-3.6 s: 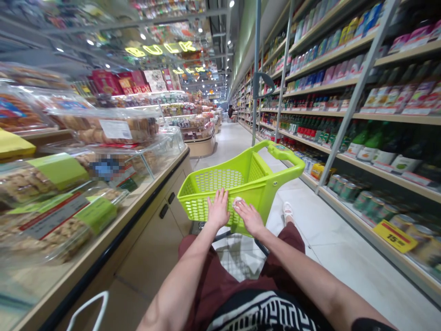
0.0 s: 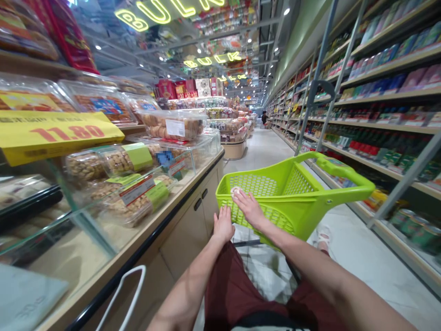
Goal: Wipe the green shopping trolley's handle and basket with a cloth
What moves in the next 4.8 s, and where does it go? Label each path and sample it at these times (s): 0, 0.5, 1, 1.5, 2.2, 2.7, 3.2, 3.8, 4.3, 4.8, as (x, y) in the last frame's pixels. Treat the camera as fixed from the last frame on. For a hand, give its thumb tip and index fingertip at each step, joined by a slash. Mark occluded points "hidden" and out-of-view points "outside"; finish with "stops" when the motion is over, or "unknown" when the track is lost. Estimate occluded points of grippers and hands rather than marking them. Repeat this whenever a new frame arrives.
small white cloth: (236, 192) (247, 209) (246, 211) (259, 219) (272, 206) (283, 210) (290, 217) (309, 208) (316, 217) (324, 207)
left hand: (232, 227)/(230, 207) (249, 215)/(248, 211) (249, 215)/(251, 214) (249, 235)/(248, 216) (259, 233)/(259, 213) (268, 237)/(271, 216) (279, 236)/(283, 215) (294, 237)/(300, 216) (307, 238)/(314, 216) (307, 237)/(315, 215)
right hand: (243, 208)/(233, 201) (255, 219)/(246, 205) (250, 217)/(243, 208) (258, 230)/(252, 226) (275, 222)/(266, 216) (288, 226)/(278, 219) (295, 231)/(283, 223) (317, 225)/(302, 211) (325, 234)/(310, 220) (329, 227)/(316, 212)

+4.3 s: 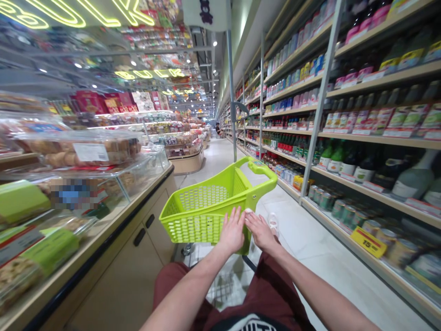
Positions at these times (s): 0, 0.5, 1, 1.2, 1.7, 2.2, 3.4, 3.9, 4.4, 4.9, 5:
green shopping trolley: (217, 204) (217, 204) (217, 206) (217, 205) (221, 207) (218, 204) (225, 197) stops
small white cloth: (248, 213) (252, 203) (251, 185) (234, 191) (254, 179) (221, 193) (213, 202) (209, 205) (222, 199) (231, 198) (229, 199)
left hand: (241, 235)/(245, 213) (242, 234)/(246, 212) (226, 228)/(227, 206) (207, 226)/(206, 206) (200, 230)/(200, 210) (193, 234)/(192, 213) (191, 244)/(187, 221) (198, 244)/(195, 221) (199, 244)/(197, 223) (206, 243)/(204, 221) (204, 244)/(202, 221)
right hand: (255, 226)/(244, 217) (257, 219)/(246, 209) (252, 202)/(243, 192) (242, 205)/(232, 196) (255, 193)/(250, 182) (226, 203)/(219, 195) (217, 212)/(209, 205) (214, 217)/(205, 210) (227, 210)/(219, 202) (236, 211)/(227, 199) (234, 214)/(225, 202)

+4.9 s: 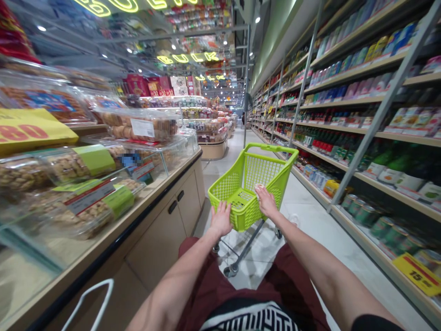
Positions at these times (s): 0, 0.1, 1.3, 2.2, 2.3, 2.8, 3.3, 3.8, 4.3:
small white cloth: (259, 188) (257, 189) (266, 197) (226, 198) (224, 199) (229, 194) (240, 201) (244, 215) (255, 221)
left hand: (231, 226)/(231, 205) (229, 225)/(229, 204) (230, 221)/(231, 201) (224, 226)/(222, 206) (222, 227)/(220, 207) (221, 232)/(219, 212) (229, 240)/(227, 217) (237, 242)/(235, 220) (246, 243)/(247, 222)
right hand: (262, 202)/(254, 189) (260, 205)/(252, 192) (269, 211)/(261, 198) (228, 210)/(221, 203) (226, 214)/(220, 207) (234, 213)/(225, 205) (245, 219)/(236, 210) (252, 227)/(241, 219) (258, 233)/(249, 225)

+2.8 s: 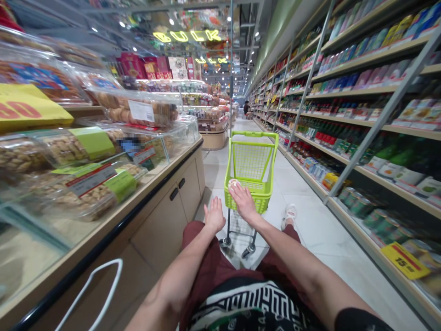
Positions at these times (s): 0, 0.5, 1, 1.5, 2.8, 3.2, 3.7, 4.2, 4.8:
small white cloth: (232, 184) (242, 191) (246, 204) (256, 210) (255, 206) (245, 198) (233, 191) (238, 186) (246, 188)
left hand: (223, 220)/(221, 201) (231, 227)/(229, 206) (239, 229)/(236, 208) (247, 231)/(248, 211) (243, 223)/(245, 205) (236, 218)/(238, 200) (226, 217)/(226, 199) (227, 217)/(226, 197) (234, 217)/(232, 198)
right hand: (236, 202)/(228, 194) (247, 208)/(238, 199) (253, 216)/(243, 208) (259, 221)/(250, 214) (258, 218)/(250, 209) (247, 212)/(240, 204) (233, 204)/(227, 197) (242, 202)/(232, 193) (251, 204)/(241, 194)

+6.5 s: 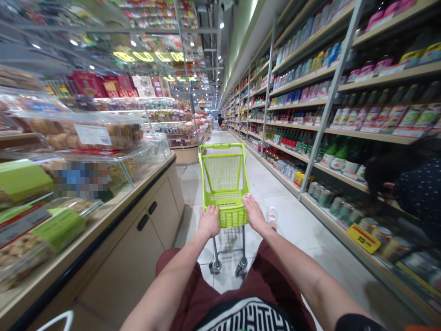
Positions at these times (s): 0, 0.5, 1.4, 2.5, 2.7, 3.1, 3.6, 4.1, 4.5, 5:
green shopping trolley: (224, 186) (223, 185) (210, 184) (214, 192) (214, 194) (215, 195) (212, 193) (211, 193) (214, 195) (217, 194)
small white cloth: (247, 197) (236, 204) (238, 202) (227, 209) (236, 205) (219, 214) (235, 206) (246, 204) (241, 207) (246, 211)
left hand: (217, 225)/(219, 207) (222, 232)/(224, 210) (224, 227)/(225, 208) (219, 234)/(223, 213) (216, 235)/(220, 215) (212, 234)/(217, 217) (212, 229)/(214, 220) (213, 228)/(213, 225) (221, 229)/(220, 227) (225, 223)/(224, 213)
right hand: (249, 209)/(242, 200) (240, 216)/(232, 205) (241, 215)/(235, 204) (234, 222)/(224, 211) (243, 212)/(236, 203) (229, 225)/(217, 215) (241, 219)/(232, 208) (254, 214)/(245, 202) (248, 218)/(239, 207) (252, 217)/(244, 209)

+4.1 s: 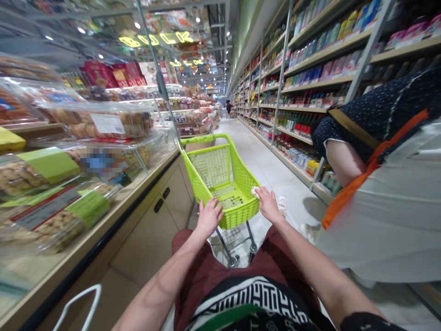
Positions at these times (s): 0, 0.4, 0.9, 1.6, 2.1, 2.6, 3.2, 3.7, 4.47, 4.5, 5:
green shopping trolley: (220, 180) (223, 182) (226, 181) (228, 183) (226, 181) (225, 183) (225, 186) (225, 189) (220, 194) (220, 194) (215, 196)
small white cloth: (256, 191) (250, 194) (255, 198) (271, 190) (263, 193) (252, 185) (222, 182) (200, 178) (138, 114) (141, 123) (150, 137)
left hand: (223, 213)/(223, 211) (230, 214)/(229, 212) (234, 209)/(233, 199) (242, 201)/(242, 193) (233, 195)/(231, 185) (208, 190)/(213, 179) (204, 193)/(208, 180) (186, 189)/(190, 177) (164, 189)/(158, 173) (164, 190)/(157, 173) (163, 193)/(155, 175)
right hand: (263, 201)/(254, 190) (257, 205)/(248, 194) (261, 204)/(253, 196) (277, 197)/(269, 189) (267, 206)/(262, 192) (255, 196)/(251, 183) (229, 194)/(223, 180) (207, 190)/(199, 177) (157, 135)/(140, 130) (161, 144)/(145, 140) (169, 157)/(154, 152)

